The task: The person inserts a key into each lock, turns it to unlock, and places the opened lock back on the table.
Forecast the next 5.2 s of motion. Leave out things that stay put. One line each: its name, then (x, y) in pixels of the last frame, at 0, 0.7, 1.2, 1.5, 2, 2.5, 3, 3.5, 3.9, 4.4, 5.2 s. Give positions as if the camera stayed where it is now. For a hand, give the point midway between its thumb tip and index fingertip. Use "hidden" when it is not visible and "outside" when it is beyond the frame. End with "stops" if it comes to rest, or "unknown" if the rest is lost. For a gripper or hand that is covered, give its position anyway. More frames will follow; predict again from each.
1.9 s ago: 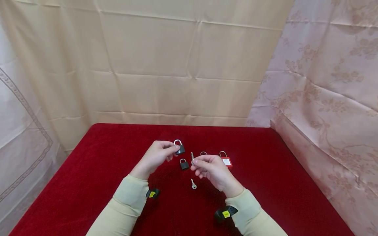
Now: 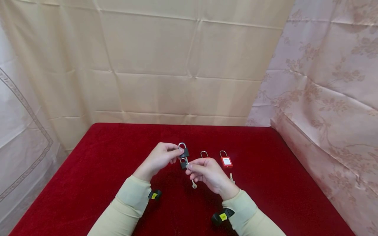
right hand: (188, 168) (188, 167) (189, 166) (190, 165) (190, 164) (192, 159) stops

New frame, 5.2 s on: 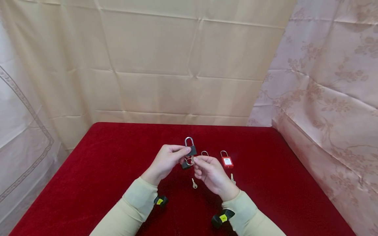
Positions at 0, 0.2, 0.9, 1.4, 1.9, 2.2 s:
right hand: (194, 161) (194, 161) (193, 160) (193, 160) (199, 154) (205, 149)

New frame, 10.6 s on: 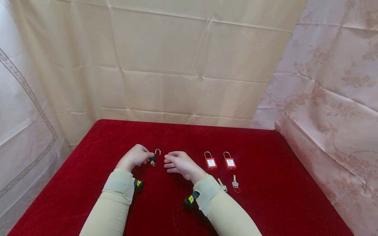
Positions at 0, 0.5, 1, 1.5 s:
left hand: (152, 158) (149, 159) (146, 159) (148, 151)

